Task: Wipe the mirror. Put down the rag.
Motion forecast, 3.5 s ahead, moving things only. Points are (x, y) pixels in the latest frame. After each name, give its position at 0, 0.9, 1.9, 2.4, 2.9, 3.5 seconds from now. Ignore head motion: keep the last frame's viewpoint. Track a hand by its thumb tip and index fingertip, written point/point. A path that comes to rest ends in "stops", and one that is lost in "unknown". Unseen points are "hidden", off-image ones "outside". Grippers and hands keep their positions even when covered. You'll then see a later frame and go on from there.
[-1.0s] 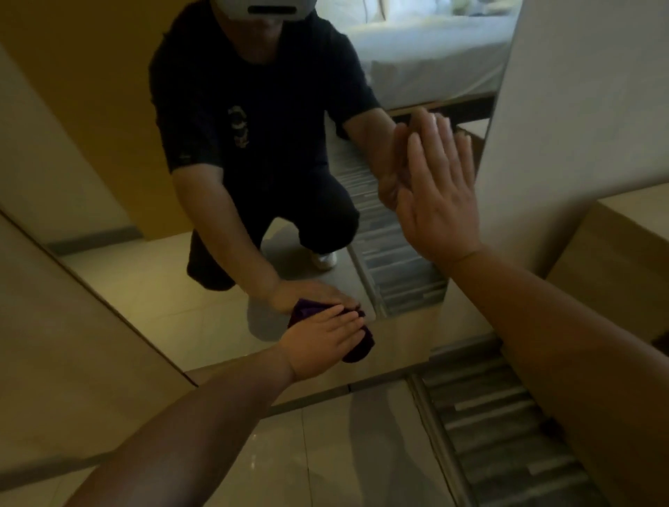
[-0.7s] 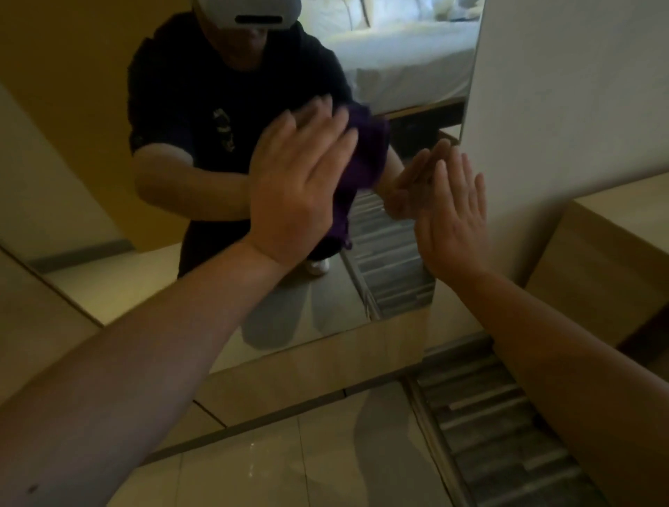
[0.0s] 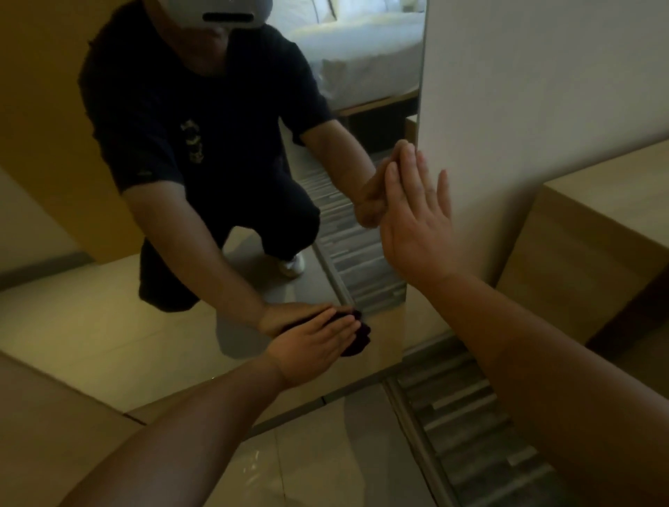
purple rag: (341, 335) (398, 285) (289, 221) hidden hidden outside
left hand: (333, 351)/(349, 328) (375, 301)/(398, 270) (329, 220)/(405, 176) unknown
right hand: (387, 212)/(394, 161) (424, 168)/(441, 120) unknown

